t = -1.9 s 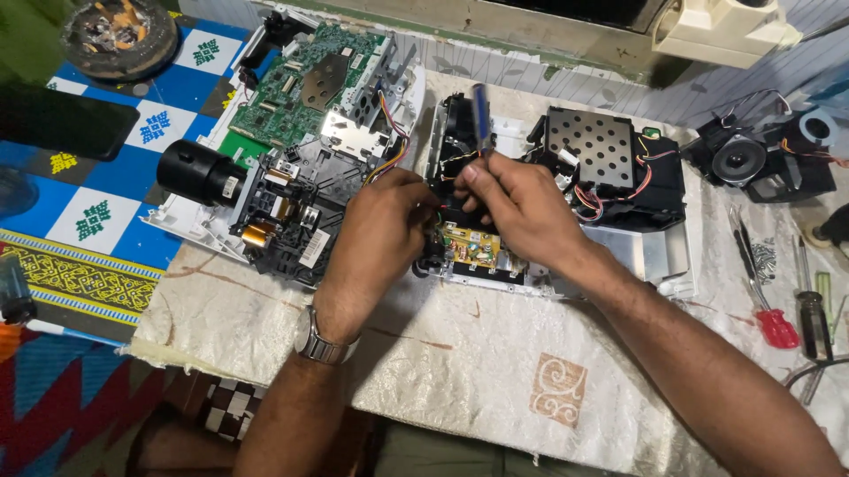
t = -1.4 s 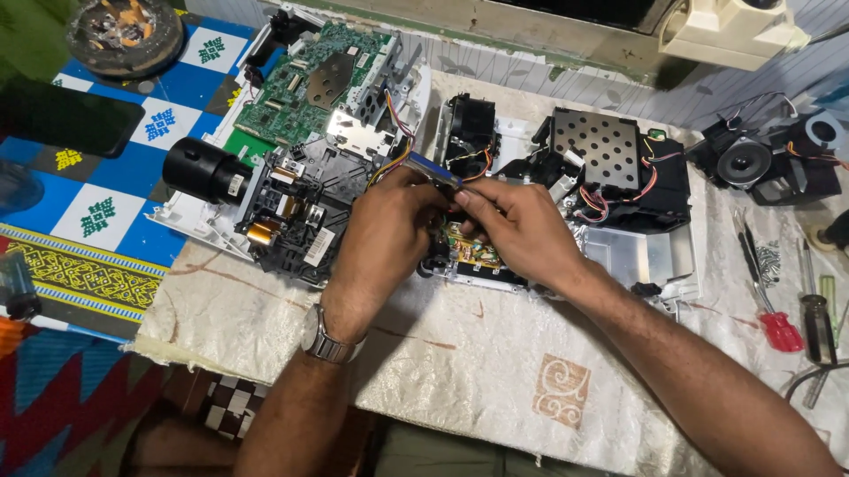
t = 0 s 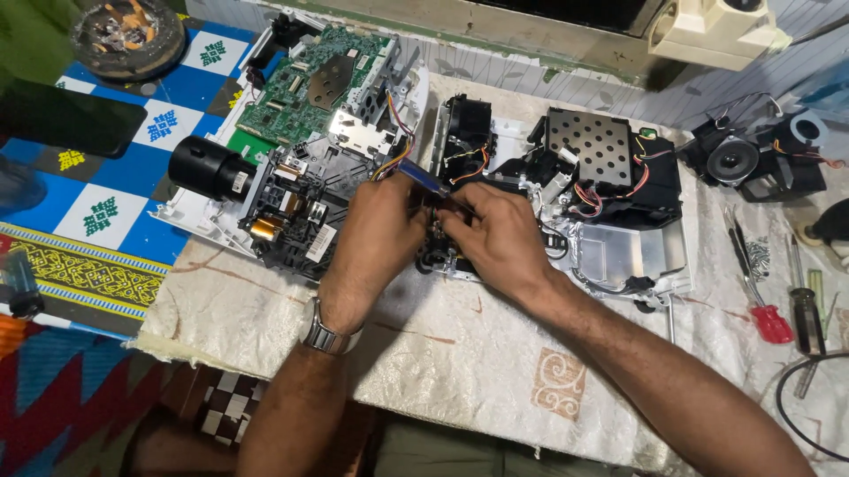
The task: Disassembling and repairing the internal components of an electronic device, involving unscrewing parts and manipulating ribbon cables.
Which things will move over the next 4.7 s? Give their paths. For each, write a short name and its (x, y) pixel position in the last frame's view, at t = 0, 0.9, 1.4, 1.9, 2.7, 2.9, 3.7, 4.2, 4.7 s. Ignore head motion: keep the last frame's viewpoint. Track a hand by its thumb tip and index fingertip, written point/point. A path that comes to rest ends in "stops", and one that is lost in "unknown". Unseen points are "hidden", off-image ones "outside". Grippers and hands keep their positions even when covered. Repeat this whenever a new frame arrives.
blue-handled screwdriver: (442, 191) (455, 197) (582, 146) (777, 236) (703, 261) stops
left hand: (431, 215)/(426, 200) (429, 224)/(436, 211) (418, 239)/(439, 210) (427, 217)/(442, 198) (447, 279)/(452, 247) (414, 261)/(453, 248) (465, 255)/(470, 236) (502, 280)/(504, 277) (505, 282)/(503, 283)
right hand: (446, 223)/(448, 218) (454, 226)/(455, 218) (589, 172)/(579, 178) (754, 247)/(750, 253) (720, 251)/(726, 255) (627, 287)/(627, 280) (529, 271)/(523, 251) (539, 272)/(543, 273) (535, 268)/(538, 269)

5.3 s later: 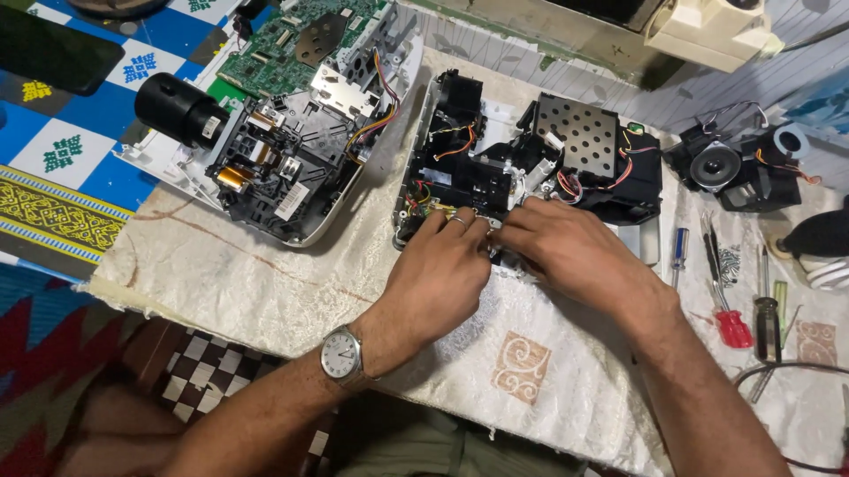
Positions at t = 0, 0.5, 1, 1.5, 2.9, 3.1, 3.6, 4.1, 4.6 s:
left hand: (479, 263)/(479, 260) (493, 221)/(489, 230) (489, 214)/(488, 225) (473, 202)/(490, 219) (498, 122)/(496, 108) (497, 125)/(493, 111) (476, 103)/(475, 99) (470, 129)/(462, 103) (429, 148)/(454, 103)
right hand: (514, 259)/(515, 254) (518, 255)/(515, 256) (523, 251)/(506, 254) (555, 245)/(534, 236) (474, 247)/(492, 233) (471, 247)/(488, 228) (528, 202)/(548, 216) (607, 153)/(631, 181) (590, 168)/(607, 181)

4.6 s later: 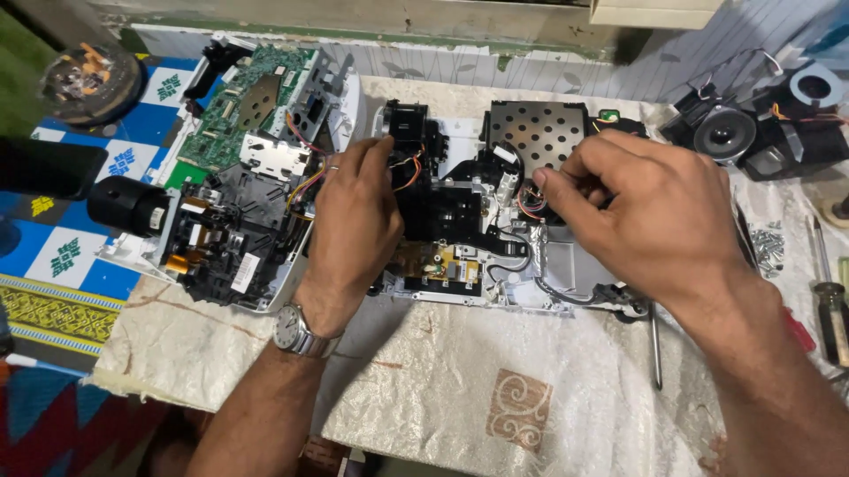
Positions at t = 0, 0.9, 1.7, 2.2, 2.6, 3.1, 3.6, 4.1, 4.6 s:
left hand: (377, 188)/(391, 137) (366, 184)/(386, 119) (394, 178)/(402, 134) (388, 176)/(392, 139) (387, 181)/(393, 138) (379, 190)/(378, 131) (384, 188)/(387, 141) (388, 188)/(388, 139) (393, 185)/(393, 139)
right hand: (538, 181)/(567, 190) (572, 181)/(599, 190) (563, 201)/(566, 196) (553, 188)/(565, 182) (531, 168)/(540, 158) (481, 185)/(492, 162) (483, 163)/(493, 151) stops

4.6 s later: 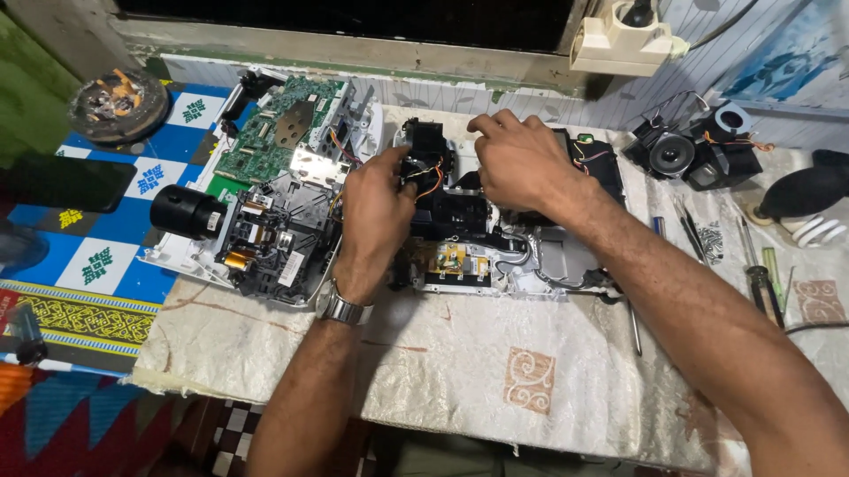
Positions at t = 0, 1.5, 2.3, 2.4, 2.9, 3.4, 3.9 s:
black power socket with wires: (401, 272) (404, 280) (423, 304) (418, 309) (414, 302) (422, 309) (422, 302)
left hand: (417, 195)/(417, 157) (410, 280)/(397, 279) (458, 321)/(443, 280) (452, 318)/(432, 276) (430, 305)/(398, 266) (438, 311)/(411, 271) (437, 312)/(413, 275)
right hand: (488, 176)/(494, 169) (433, 232)/(428, 229) (440, 179)/(431, 158) (439, 183)/(420, 129) (429, 191)/(407, 121) (435, 177)/(412, 121) (440, 171)/(417, 117)

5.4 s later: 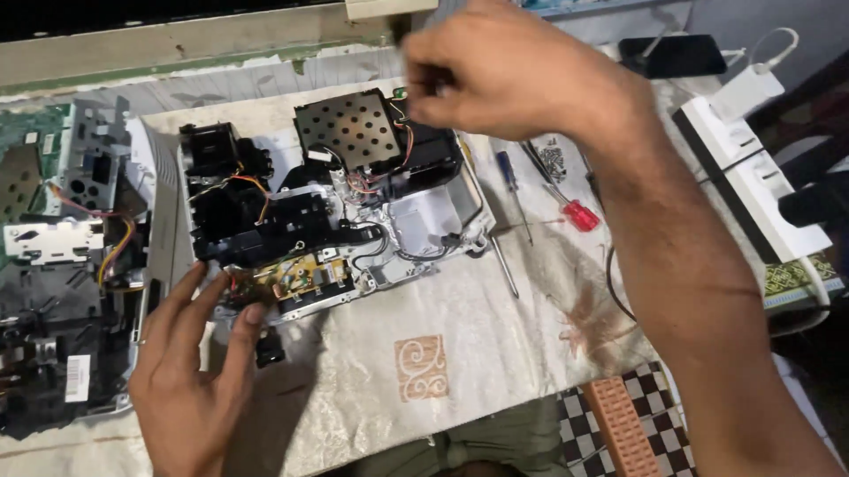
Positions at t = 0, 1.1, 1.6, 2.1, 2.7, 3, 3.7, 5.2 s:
yellow-handled screwdriver: hidden (516, 130) (284, 109) (276, 138) (274, 129) (275, 137) (269, 139) (280, 123)
left hand: (256, 311)/(226, 277) (259, 212)/(260, 196) (319, 184)/(323, 178) (298, 184)/(310, 168) (297, 188)/(313, 170) (306, 180)/(309, 173) (310, 181)/(317, 170) (330, 180)/(311, 179)
right hand: (426, 115)/(437, 112) (513, 102)/(517, 92) (268, 63)/(271, 28) (275, 123)/(237, 45) (241, 120)/(238, 36) (247, 99)/(231, 41) (240, 132)/(223, 32) (294, 152)/(266, 124)

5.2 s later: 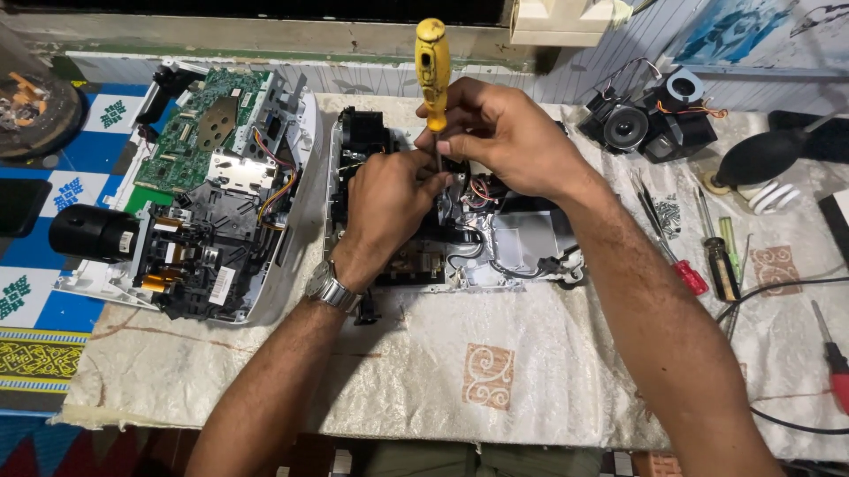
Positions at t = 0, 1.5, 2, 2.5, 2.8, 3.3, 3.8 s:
yellow-handled screwdriver: (436, 119) (525, 60) (705, 82) outside (730, 142) (602, 220) (592, 223)
left hand: (451, 179)/(434, 174) (464, 177)/(467, 161) (658, 210)/(670, 207) (655, 183)/(690, 192) (495, 178)/(503, 169) (354, 176)/(360, 161) (352, 180)/(344, 147)
right hand: (440, 147)/(426, 118) (516, 88)/(517, 38) unknown

